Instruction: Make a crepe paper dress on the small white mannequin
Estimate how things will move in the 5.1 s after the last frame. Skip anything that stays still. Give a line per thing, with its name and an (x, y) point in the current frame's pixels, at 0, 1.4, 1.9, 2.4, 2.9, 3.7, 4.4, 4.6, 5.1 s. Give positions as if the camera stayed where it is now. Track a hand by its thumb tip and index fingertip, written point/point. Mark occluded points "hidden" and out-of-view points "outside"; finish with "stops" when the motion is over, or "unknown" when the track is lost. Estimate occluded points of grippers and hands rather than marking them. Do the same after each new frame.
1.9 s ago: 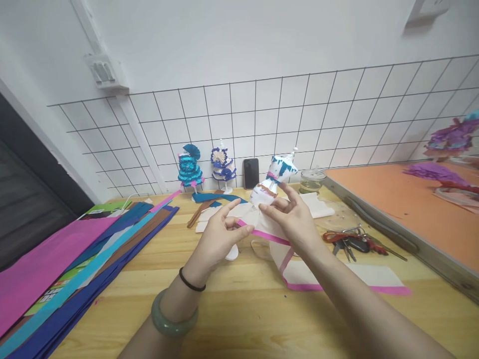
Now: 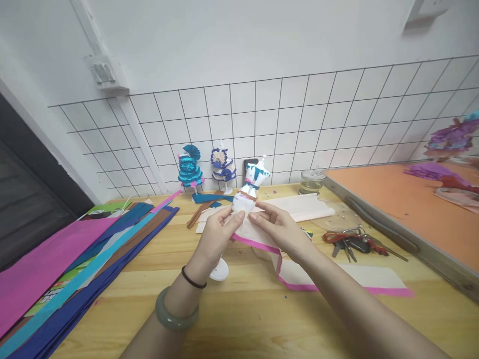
cream crepe paper strip with pink edge: (287, 263) (297, 268) (297, 266) (298, 266) (292, 270) (295, 274) stops
left hand: (244, 213)/(249, 210) (244, 213)/(246, 205) (244, 215)/(247, 206) (244, 216)/(247, 208) (244, 218)/(247, 211) (249, 221)/(250, 209) stops
right hand: (251, 214)/(247, 201) (251, 221)/(249, 219) (254, 217)/(249, 219) (252, 219)/(248, 223) (247, 221)/(247, 223) (249, 218)/(253, 220) (250, 216)/(254, 220) (251, 215)/(255, 219) (251, 213)/(260, 191)

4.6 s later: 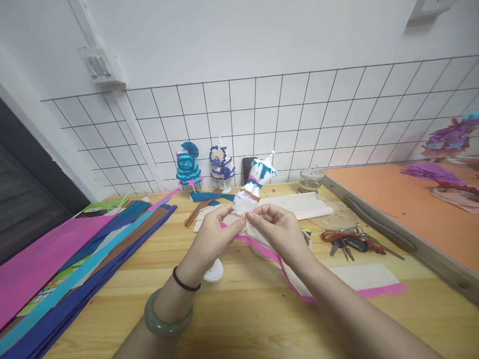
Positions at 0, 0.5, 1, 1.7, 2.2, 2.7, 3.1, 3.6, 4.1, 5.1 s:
small white mannequin with teal-trimmed bodice: (246, 200) (247, 201) (252, 198) (255, 197) (256, 196) (255, 196) (244, 204) (246, 204) (240, 203) (237, 200)
left hand: (248, 220)/(251, 213) (249, 220)/(253, 209) (248, 221)/(239, 198) (244, 216)/(230, 195) (247, 219)/(234, 200) (250, 234)/(241, 209) (246, 216)/(241, 201) (250, 218)/(247, 200) (240, 212)/(233, 194) (242, 215)/(243, 204)
right hand: (250, 214)/(253, 218) (250, 212)/(259, 190) (254, 210)/(263, 186) (256, 209)/(267, 187) (258, 207)/(268, 187) (258, 206)/(267, 186) (249, 215)/(255, 192) (248, 216)/(258, 189) (250, 214)/(242, 207) (249, 222)/(240, 225)

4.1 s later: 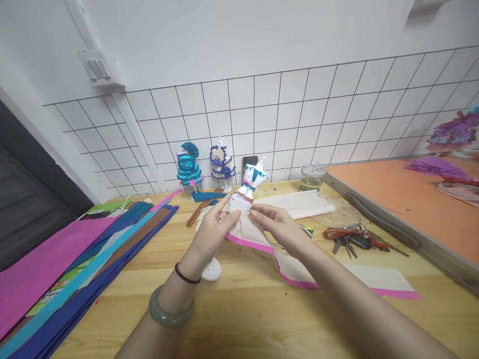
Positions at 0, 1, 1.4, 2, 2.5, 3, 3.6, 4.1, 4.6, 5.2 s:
left hand: (240, 211)/(233, 193) (242, 214)/(243, 203) (245, 216)/(243, 201) (246, 216)/(247, 200) (240, 207)/(252, 206) (245, 210)/(251, 199) (241, 207)/(250, 205) (245, 213)/(246, 199) (246, 213)/(248, 198) (248, 214)/(249, 206)
right hand: (251, 213)/(242, 206) (250, 221)/(241, 224) (248, 219)/(247, 223) (249, 218)/(251, 224) (248, 217)/(252, 223) (248, 214)/(253, 220) (247, 215)/(250, 220) (249, 218)/(247, 221) (250, 216)/(251, 217) (249, 215)/(253, 218)

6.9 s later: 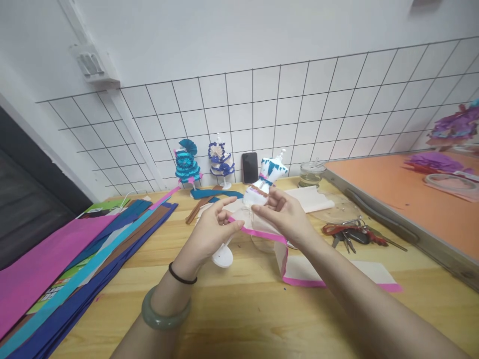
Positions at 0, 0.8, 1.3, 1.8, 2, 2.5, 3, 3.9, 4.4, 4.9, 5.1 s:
small white mannequin with teal-trimmed bodice: (255, 197) (256, 198) (255, 198) (247, 207) (247, 207) (246, 205) (243, 208) (244, 201) (236, 198) stops
left hand: (247, 222)/(238, 198) (247, 224)/(236, 200) (249, 226)/(235, 199) (242, 212)/(242, 203) (252, 217)/(256, 206) (250, 219)/(252, 202) (251, 219)/(251, 207) (248, 211)/(246, 193) (237, 205)/(229, 183) (241, 210)/(235, 186) (240, 210)/(234, 185)
right hand: (253, 206)/(263, 202) (253, 206)/(264, 203) (253, 205)/(262, 201) (248, 217)/(249, 205) (248, 218)/(247, 205) (254, 206)/(244, 198) (253, 205)/(241, 200) (261, 198)/(243, 190) (250, 213)/(251, 219) (249, 217)/(248, 220) (248, 216)/(247, 221)

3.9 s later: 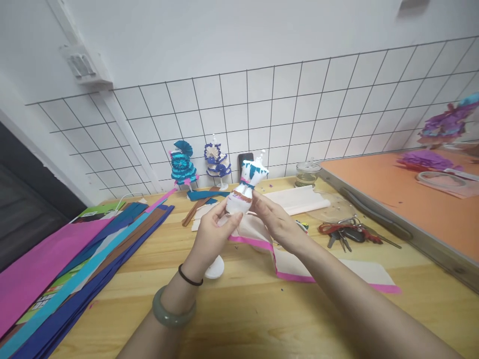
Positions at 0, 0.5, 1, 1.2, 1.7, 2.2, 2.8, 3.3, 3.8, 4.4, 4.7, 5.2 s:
small white mannequin with teal-trimmed bodice: (239, 202) (231, 199) (231, 201) (231, 201) (233, 201) (235, 202) (237, 203) (240, 203) (240, 207) (236, 215) (235, 214) (232, 212)
left hand: (243, 213)/(241, 194) (232, 207)/(224, 185) (236, 212)/(230, 187) (235, 211)/(230, 187) (237, 215)/(238, 194) (238, 217)/(238, 190) (240, 216)/(239, 192) (240, 214)/(238, 192) (242, 218)/(236, 194) (245, 228)/(234, 204) (242, 225)/(229, 194) (240, 221)/(221, 188)
right hand: (256, 199)/(238, 191) (246, 214)/(246, 220) (244, 218)/(243, 222) (243, 218)/(242, 222) (243, 223)/(239, 225) (242, 219)/(242, 221) (243, 217)/(245, 220) (246, 216)/(256, 180) (245, 219)/(257, 179) (243, 228)/(254, 183) (246, 223)/(254, 182) (252, 205)/(258, 178)

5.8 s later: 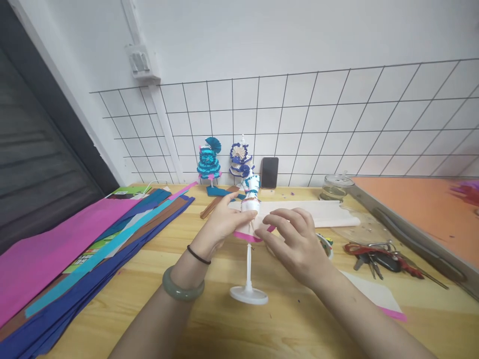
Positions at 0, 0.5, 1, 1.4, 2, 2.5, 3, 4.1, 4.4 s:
small white mannequin with teal-trimmed bodice: (250, 209) (249, 208) (249, 207) (253, 203) (258, 213) (261, 215) (262, 211) (263, 207) (265, 207)
cream crepe paper strip with pink edge: (347, 286) (336, 277) (334, 276) (338, 274) (280, 283) (284, 286) (296, 281) (303, 280) (306, 280)
left hand: (258, 211)/(242, 193) (258, 212)/(242, 194) (258, 213)/(242, 192) (259, 209)/(243, 184) (259, 223)/(254, 190) (262, 224)/(259, 194) (265, 224)/(259, 192) (266, 219)/(258, 187) (266, 219)/(259, 187)
right hand: (269, 231)/(259, 233) (262, 243)/(255, 248) (266, 241)/(256, 242) (256, 256)/(249, 243) (271, 222)/(258, 232) (263, 232)/(268, 239) (263, 225)/(272, 236) (270, 225)/(270, 225) (270, 223)/(271, 226)

